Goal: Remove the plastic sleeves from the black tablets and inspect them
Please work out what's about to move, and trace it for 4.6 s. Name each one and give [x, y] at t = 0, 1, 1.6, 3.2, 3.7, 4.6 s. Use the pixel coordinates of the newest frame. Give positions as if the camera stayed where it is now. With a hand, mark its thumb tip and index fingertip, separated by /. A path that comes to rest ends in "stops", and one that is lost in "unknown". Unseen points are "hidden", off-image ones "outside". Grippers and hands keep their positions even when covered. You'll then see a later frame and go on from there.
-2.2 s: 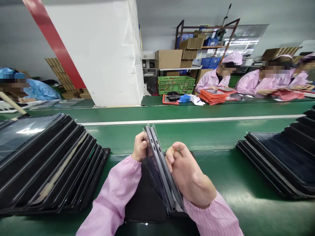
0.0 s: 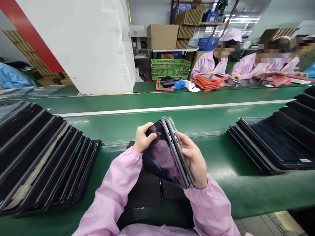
black tablet in clear plastic sleeve: [161, 155] [164, 155] [161, 166] [152, 171] [151, 181] [155, 177]
black tablet in clear plastic sleeve: [177, 152] [181, 154] [177, 166] [163, 170] [162, 179] [168, 175]
left hand: [157, 134]/[154, 134] [159, 136]/[154, 129] [155, 145]/[152, 133] [143, 145]/[148, 131] [142, 152]/[147, 138] unknown
right hand: [180, 149]/[172, 132] [181, 150]/[174, 134] [166, 175]/[169, 142] [147, 195]/[154, 145] [149, 215]/[154, 156] [153, 200]/[158, 148]

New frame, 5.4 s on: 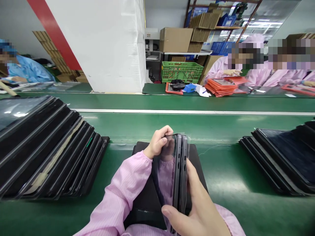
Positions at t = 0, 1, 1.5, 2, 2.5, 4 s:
black tablet in clear plastic sleeve: [169, 177] [174, 181] [172, 182] [151, 161] [149, 154] [148, 165]
black tablet in clear plastic sleeve: [183, 176] [193, 181] [191, 184] [157, 158] [155, 152] [149, 161]
left hand: [166, 139]/[168, 138] [169, 138]/[168, 141] [154, 139]/[156, 141] [134, 119]/[143, 120] [140, 120]/[143, 121] [122, 156]/[140, 155]
right hand: [162, 197]/[176, 149] [178, 200]/[179, 154] [173, 215]/[182, 159] [154, 196]/[147, 166] [149, 189]/[148, 165] [160, 168]/[159, 161]

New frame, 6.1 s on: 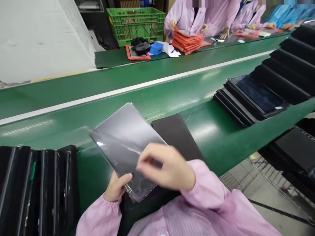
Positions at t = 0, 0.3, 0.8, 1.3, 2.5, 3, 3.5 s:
black tablet in clear plastic sleeve: [132, 153] [134, 156] [136, 163] [124, 157] [129, 150] [125, 152] [121, 153]
black tablet in clear plastic sleeve: [132, 148] [134, 151] [188, 135] [181, 147] [177, 146] stops
left hand: [133, 171]/[130, 161] [132, 171]/[129, 162] [132, 171]/[130, 165] [121, 171]/[118, 161] [129, 176]/[123, 169] unknown
right hand: [137, 162]/[140, 166] [171, 148]/[167, 139] [223, 144]/[213, 136] [183, 171]/[171, 171] [105, 220]/[104, 233] outside [116, 186]/[117, 197]

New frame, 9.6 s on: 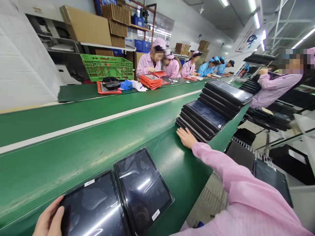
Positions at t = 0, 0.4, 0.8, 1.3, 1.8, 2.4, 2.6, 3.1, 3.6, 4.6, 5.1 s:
right hand: [177, 140]/[175, 134] [173, 154]/[173, 148] [151, 173]/[152, 166] [147, 177]/[153, 167] [148, 176]/[153, 166] [131, 206]/[122, 205] [127, 232]/[120, 228] [123, 209]/[118, 209] [124, 215]/[120, 219] [98, 191]/[96, 192] [109, 188]/[121, 181]

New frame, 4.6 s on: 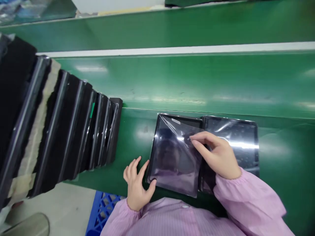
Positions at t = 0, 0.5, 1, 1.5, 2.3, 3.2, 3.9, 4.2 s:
left hand: [151, 177]/[148, 162] [153, 179]/[150, 162] [153, 179]/[150, 163] [146, 167]/[149, 162] [150, 164]/[148, 167] [198, 195]/[207, 176] [205, 196]/[201, 167] [203, 206]/[208, 175]
right hand: [193, 140]/[190, 139] [209, 149]/[219, 150] [208, 145]/[220, 152] [213, 162]/[219, 170] [248, 151]/[245, 141] [241, 132]/[242, 120] [252, 134]/[252, 135] [274, 137]/[271, 138]

